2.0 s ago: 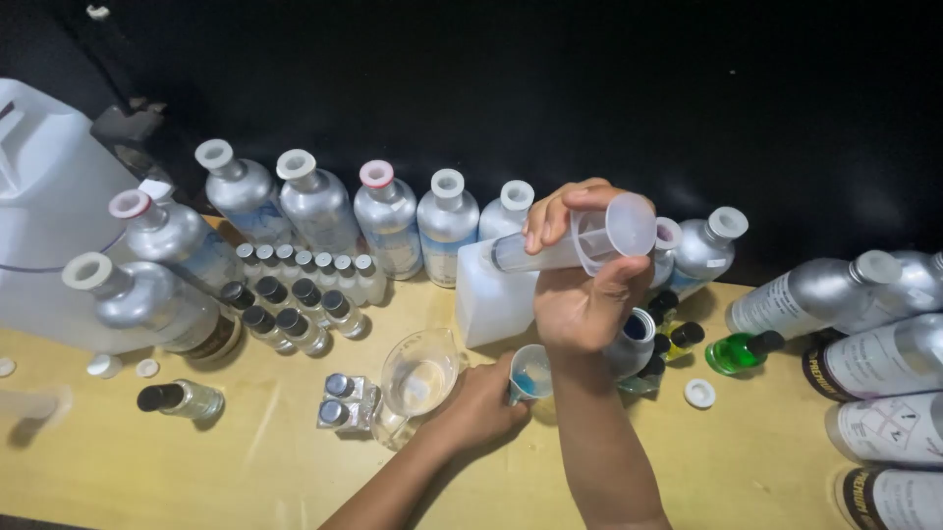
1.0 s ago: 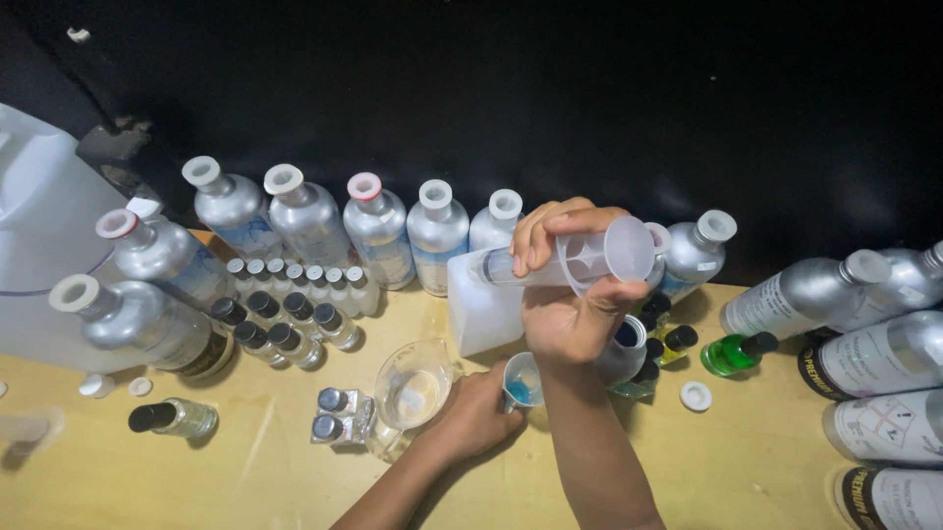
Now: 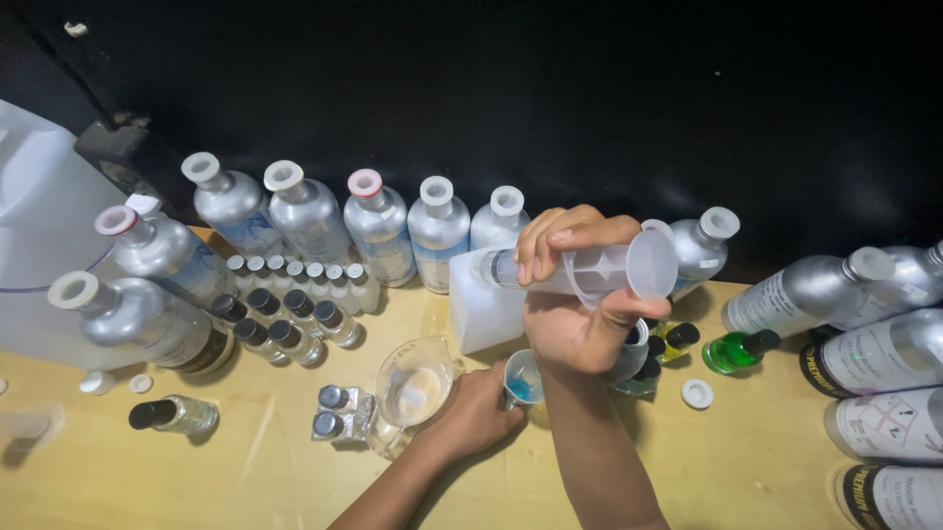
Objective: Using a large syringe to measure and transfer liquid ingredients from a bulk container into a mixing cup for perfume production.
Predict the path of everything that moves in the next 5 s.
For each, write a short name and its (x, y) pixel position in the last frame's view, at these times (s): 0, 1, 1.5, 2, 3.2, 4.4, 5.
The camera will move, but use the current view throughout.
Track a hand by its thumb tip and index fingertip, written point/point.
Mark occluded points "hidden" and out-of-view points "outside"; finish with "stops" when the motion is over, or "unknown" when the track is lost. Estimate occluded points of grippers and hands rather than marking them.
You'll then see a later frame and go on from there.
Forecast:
large clear plastic syringe with tube: (569, 268) (819, 366) (739, 292) (744, 300) (749, 267) (756, 271) (756, 280)
left hand: (516, 409)/(516, 381) (513, 406)/(521, 362) (511, 405)/(519, 359) (511, 404)/(519, 359) (511, 405)/(515, 362) (512, 403)/(515, 361) (507, 409)/(517, 375)
right hand: (653, 302)/(558, 250) (888, 393)/(920, 398) (836, 274)/(749, 255) (829, 264)/(785, 256) (884, 251)/(789, 221) (869, 228)/(813, 214) (907, 247)/(792, 238)

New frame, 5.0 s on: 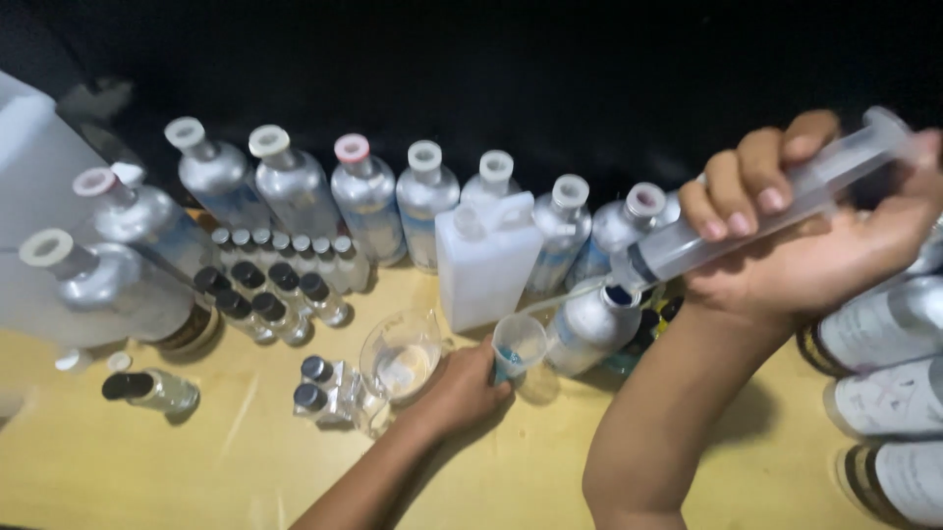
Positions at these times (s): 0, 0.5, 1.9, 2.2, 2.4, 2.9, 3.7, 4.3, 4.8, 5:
large clear plastic syringe with tube: (754, 211) (746, 213) (763, 265) (751, 261) (746, 258) (745, 253) (748, 254) (728, 243) (739, 252) (734, 252)
right hand: (912, 158)/(791, 162) (900, 166)/(785, 163) (866, 220)/(810, 215) (878, 235)/(769, 216) (873, 234)/(765, 211) (872, 226)/(764, 204) (839, 219)/(770, 203) (814, 212)/(747, 191) (822, 219)/(756, 199) (815, 211)/(750, 189)

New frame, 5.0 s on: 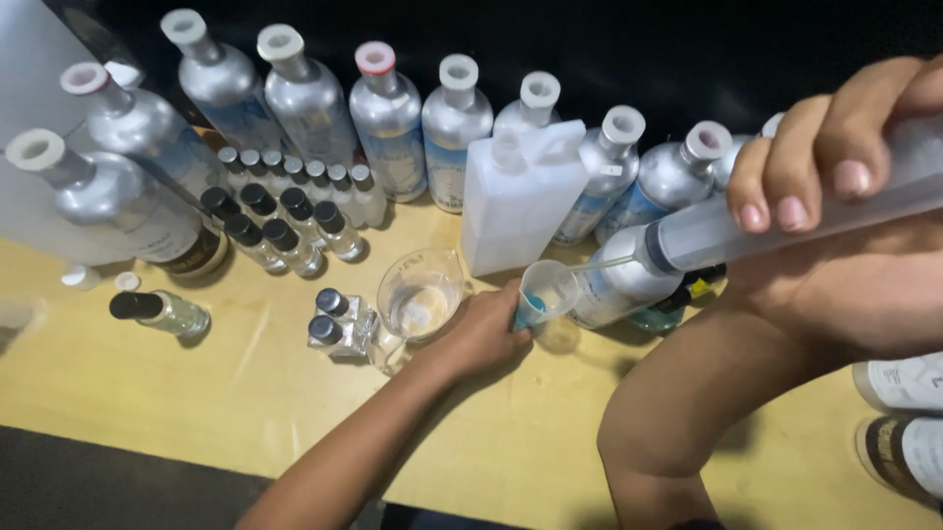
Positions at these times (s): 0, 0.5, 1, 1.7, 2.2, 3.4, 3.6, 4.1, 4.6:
large clear plastic syringe with tube: (847, 196) (839, 190) (838, 177) (868, 169) (820, 154) (805, 159) (901, 196) (844, 139) (645, 109)
right hand: outside/(889, 114) outside/(893, 105) outside/(899, 85) outside/(922, 68) outside/(902, 32) outside/(794, 95) outside outside/(933, 133) (749, 103)/(650, 56)

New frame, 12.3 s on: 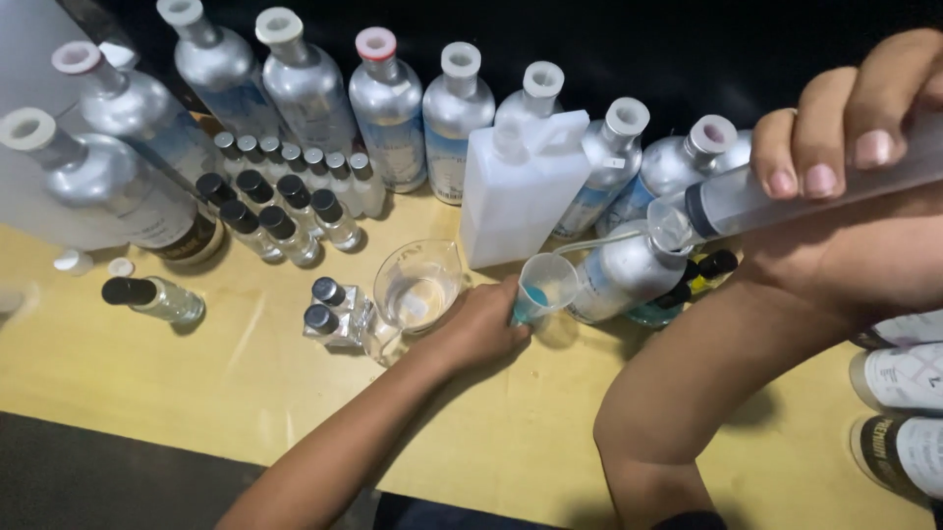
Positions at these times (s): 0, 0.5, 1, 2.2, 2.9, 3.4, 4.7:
large clear plastic syringe with tube: (855, 174) (846, 175) (855, 170) (823, 184) (834, 209) (830, 188) (823, 188)
right hand: outside/(893, 117) outside/(907, 105) outside/(906, 116) outside/(814, 154) outside/(788, 179) outside/(771, 165) outside/(768, 163)

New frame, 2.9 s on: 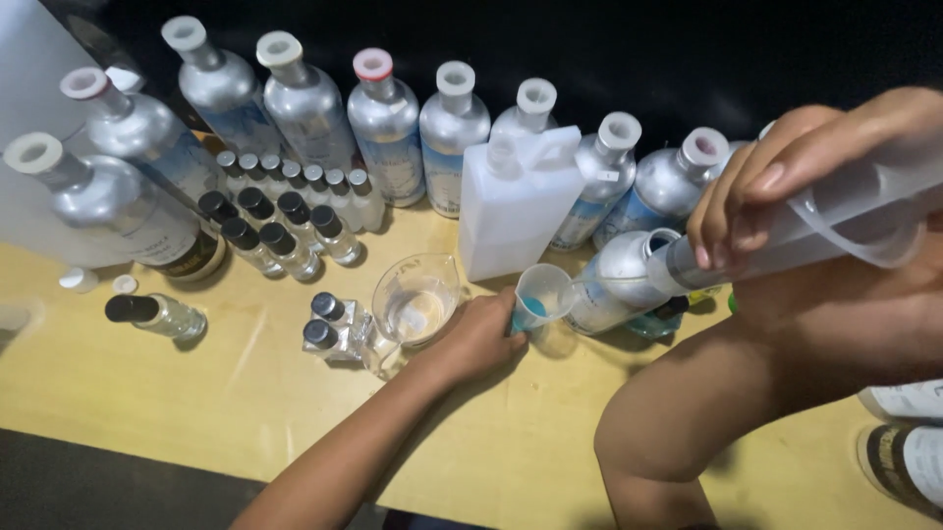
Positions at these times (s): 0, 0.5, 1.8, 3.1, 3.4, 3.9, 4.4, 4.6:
large clear plastic syringe with tube: (818, 224) (812, 204) (804, 205) (805, 203) (800, 200) (798, 200) stops
right hand: outside/(774, 193) (939, 160)/(755, 179) outside/(752, 178) outside/(754, 171) outside/(760, 169) outside/(754, 164) outside/(748, 161) outside/(752, 161)

